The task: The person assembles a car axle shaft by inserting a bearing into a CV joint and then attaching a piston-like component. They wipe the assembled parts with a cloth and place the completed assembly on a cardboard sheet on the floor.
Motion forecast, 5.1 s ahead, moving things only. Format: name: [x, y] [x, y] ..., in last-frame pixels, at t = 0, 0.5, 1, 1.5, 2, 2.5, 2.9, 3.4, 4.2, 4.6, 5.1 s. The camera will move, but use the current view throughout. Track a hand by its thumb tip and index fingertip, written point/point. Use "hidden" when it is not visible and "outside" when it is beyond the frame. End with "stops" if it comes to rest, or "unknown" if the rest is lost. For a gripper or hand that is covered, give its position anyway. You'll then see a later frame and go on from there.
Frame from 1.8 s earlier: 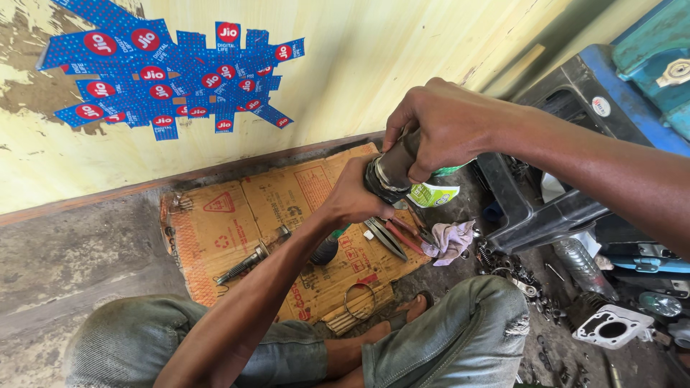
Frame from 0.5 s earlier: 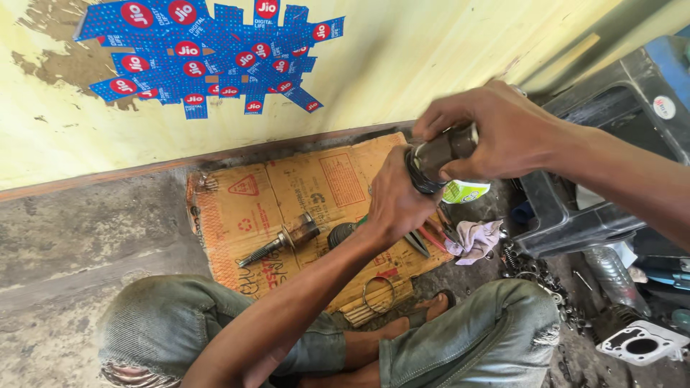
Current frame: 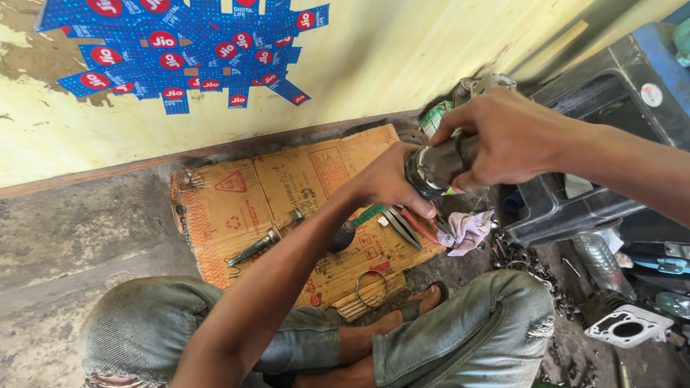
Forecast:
left hand: [426, 215]/[437, 183] [438, 192]/[422, 145] [444, 204]/[432, 158] [441, 209]/[438, 170] [437, 185]/[416, 146] [437, 210]/[439, 180] [430, 213]/[439, 180] [438, 201]/[430, 157] [434, 218]/[439, 184] [440, 213]/[444, 178] [439, 203]/[428, 164]
right hand: [457, 188]/[440, 143] [472, 172]/[444, 148] [467, 189]/[443, 146] [479, 183]/[440, 151] [458, 177]/[417, 137] [464, 182]/[435, 138] [486, 173]/[453, 158] [459, 166]/[449, 160] [488, 176]/[438, 141] [483, 188]/[470, 156] [456, 167]/[457, 149]

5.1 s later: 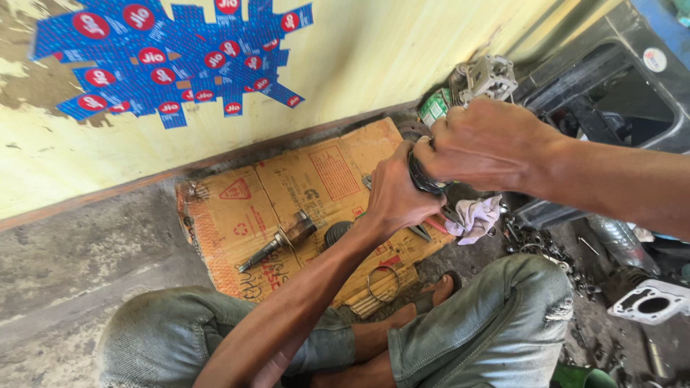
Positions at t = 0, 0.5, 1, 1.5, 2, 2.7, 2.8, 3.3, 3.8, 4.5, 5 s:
green axle shaft with black boots and joint housing: [420, 175] [395, 159] [381, 156] [379, 160] [400, 161] [406, 157] [407, 159] [399, 163] [417, 164] [390, 162] [380, 156]
left hand: [437, 195]/[423, 157] [406, 193]/[411, 156] [394, 180]/[390, 153] [408, 167]/[376, 136] [419, 194]/[412, 148] [427, 179]/[417, 148] [429, 177]/[416, 142] [410, 188]/[413, 145] [433, 182]/[421, 150] [402, 188]/[395, 166] [407, 170]/[373, 130]
right hand: [450, 158]/[449, 140] [401, 116]/[398, 94] [380, 93]/[389, 82] [382, 111]/[386, 94] [414, 117]/[417, 85] [406, 107]/[416, 99] [402, 103]/[413, 94] [396, 101]/[412, 86] [422, 124]/[431, 112] [387, 111]/[397, 102] [384, 111]/[382, 70]

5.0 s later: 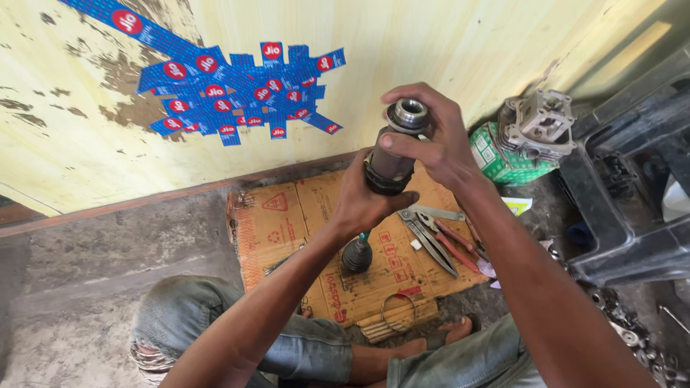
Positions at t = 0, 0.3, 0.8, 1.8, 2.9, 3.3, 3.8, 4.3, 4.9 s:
green axle shaft with black boots and joint housing: [385, 181] [370, 175] [378, 177] [377, 183] [389, 181] [388, 181] [389, 178] [391, 178] [376, 215]
left hand: [413, 198]/[388, 156] [395, 187]/[367, 160] [404, 187]/[368, 159] [402, 203]/[385, 164] [409, 194]/[378, 151] [412, 195]/[386, 169] [418, 188]/[371, 160] [419, 186]/[375, 160] [405, 194]/[388, 168]
right hand: [384, 140]/[387, 103] [407, 186]/[411, 144] [407, 191]/[404, 161] [415, 213]/[414, 181] [409, 214]/[416, 173] [407, 220]/[422, 174] [408, 213]/[413, 174] [404, 214]/[408, 172] [447, 217]/[455, 172]

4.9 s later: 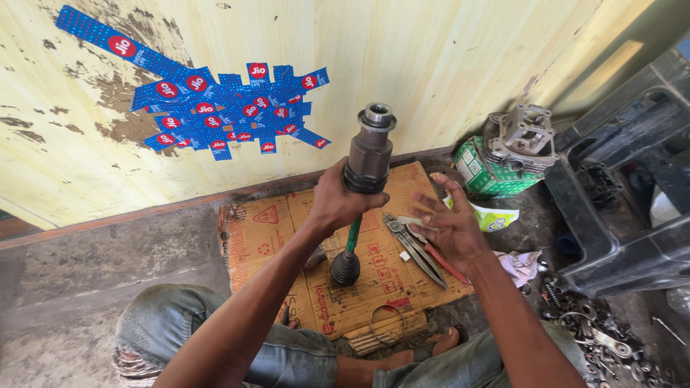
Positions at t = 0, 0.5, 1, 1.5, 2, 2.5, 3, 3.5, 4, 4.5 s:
green axle shaft with black boots and joint housing: [357, 221] [361, 208] [426, 191] [445, 196] [401, 197] [395, 201] [391, 208] [389, 206] stops
metal CV joint cup with splined stub: [314, 260] [314, 260] [314, 260] [314, 260] [314, 260] [312, 256] [340, 150] [351, 149] [352, 154] [350, 157]
left hand: [383, 199]/[368, 175] [375, 163]/[361, 157] [364, 159]/[372, 168] [376, 215]/[412, 212] [348, 236]/[336, 239] [311, 263]/[296, 256] [353, 179]/[343, 153] [367, 171]/[362, 154] [367, 168]/[361, 158] [348, 162]/[363, 165]
right hand: [427, 221]/[436, 178] [415, 234]/[440, 193] [543, 204]/[601, 223] [506, 151]/[633, 114] [395, 158]/[495, 76] [394, 174]/[449, 100] [396, 203]/[391, 131] [389, 201]/[389, 131] [382, 192]/[392, 140] [385, 193]/[395, 154]

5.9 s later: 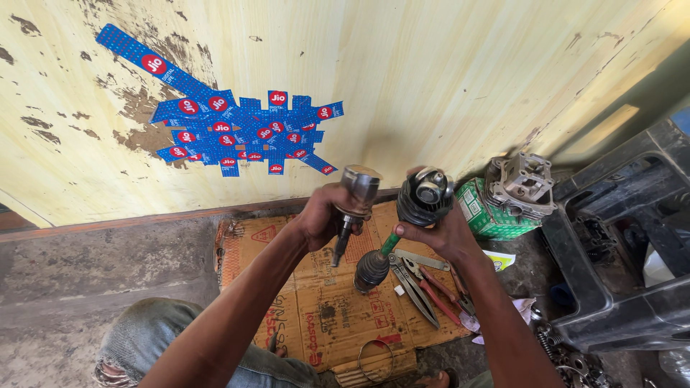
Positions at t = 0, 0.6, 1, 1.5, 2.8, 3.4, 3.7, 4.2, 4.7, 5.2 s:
green axle shaft with black boots and joint housing: [391, 240] [394, 236] [396, 234] [401, 237] [394, 228] [390, 227] [397, 234] [430, 249] [461, 266] [396, 199]
metal CV joint cup with splined stub: [355, 200] [373, 182] [379, 174] [363, 184] [377, 187] [368, 186] [369, 189] [354, 228] [354, 234] [409, 227]
pale purple cloth rag: [520, 311] [520, 311] [520, 311] [520, 311] [520, 311] [520, 311] [520, 311] [502, 302] [417, 288] [380, 270]
left hand: [353, 203]/[365, 200] [390, 203]/[385, 181] [389, 195]/[367, 170] [387, 203]/[382, 183] [405, 201]/[396, 187] [396, 202]/[388, 185] [398, 204]/[388, 185] [386, 236]/[367, 225] [379, 254]/[374, 229] [418, 261]/[419, 210]
right hand: [395, 233]/[410, 179] [410, 232]/[409, 156] [412, 230]/[406, 162] [413, 221]/[466, 141] [435, 196]/[433, 180] [430, 194]/[466, 163] [439, 234]/[465, 197] [490, 276]/[511, 262] [434, 247]/[447, 258] [393, 248]/[396, 226]

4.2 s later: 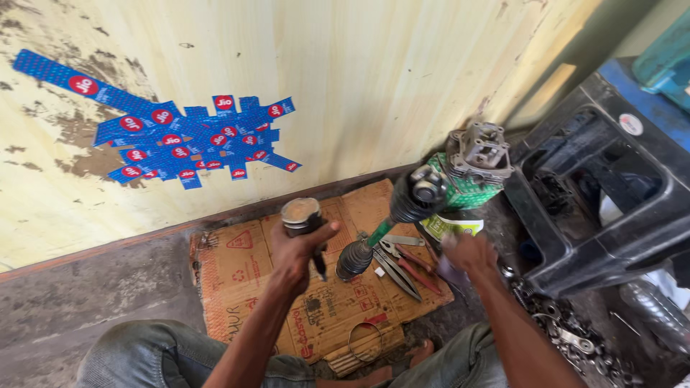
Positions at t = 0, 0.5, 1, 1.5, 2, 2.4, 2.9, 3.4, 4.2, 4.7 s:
green axle shaft with black boots and joint housing: [381, 231] [410, 241] [332, 189] [339, 188] [346, 189] [346, 192] [333, 195] [346, 220] [328, 238] [318, 242]
metal CV joint cup with splined stub: [304, 223] [305, 229] [357, 213] [369, 215] [372, 211] [378, 212] [415, 206] [433, 178] [430, 137] [407, 106]
pale purple cloth rag: [453, 267] [366, 269] [328, 258] [403, 247] [406, 261] stops
left hand: [336, 226]/[320, 218] [333, 244]/[326, 221] [368, 244]/[366, 196] [385, 244]/[370, 176] [393, 234]/[364, 175] [400, 235]/[377, 194] [363, 192]/[332, 193] [358, 198]/[367, 154] [381, 197]/[366, 166] [381, 198]/[370, 165]
right hand: [450, 246]/[467, 229] [392, 228]/[406, 236] [351, 236]/[351, 215] [411, 227]/[411, 220] [396, 234]/[410, 232] [393, 215]/[363, 221] [434, 188]/[410, 196] [459, 154]/[438, 169] [430, 119]/[437, 114] [386, 135]/[383, 102]

